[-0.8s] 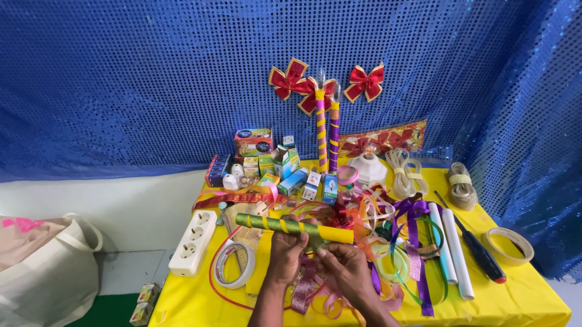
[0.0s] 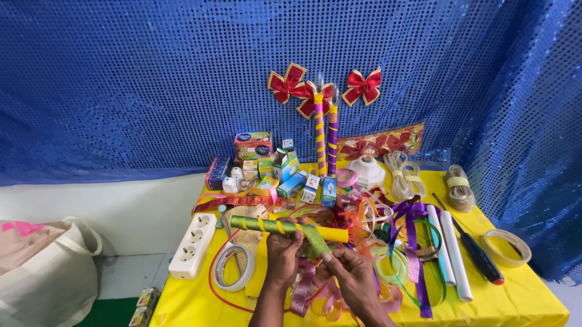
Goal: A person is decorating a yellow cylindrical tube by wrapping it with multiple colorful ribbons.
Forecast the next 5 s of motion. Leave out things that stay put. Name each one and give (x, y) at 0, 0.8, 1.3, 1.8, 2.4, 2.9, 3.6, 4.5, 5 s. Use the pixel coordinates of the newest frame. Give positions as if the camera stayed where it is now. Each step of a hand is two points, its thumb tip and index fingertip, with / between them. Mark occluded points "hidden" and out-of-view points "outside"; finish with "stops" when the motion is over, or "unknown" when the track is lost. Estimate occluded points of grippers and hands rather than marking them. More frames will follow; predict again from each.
yellow tube with green spiral: (289, 228) (289, 239) (288, 240) (294, 242) (295, 236) (288, 242) (299, 240) (282, 232) (282, 237)
left hand: (302, 232)/(297, 224) (300, 236)/(294, 238) (295, 234)/(294, 237) (299, 229)/(305, 223) (299, 236)/(303, 239) (301, 240)/(303, 246) (323, 246)/(314, 233) (304, 235)/(303, 226) (295, 238)/(298, 234)
right hand: (324, 255)/(321, 265) (323, 253)/(319, 252) (324, 250)/(321, 252) (319, 258)/(319, 246) (326, 252)/(324, 244) (325, 253)/(321, 251) (340, 242)/(338, 245) (326, 255)/(322, 262) (323, 255)/(319, 260)

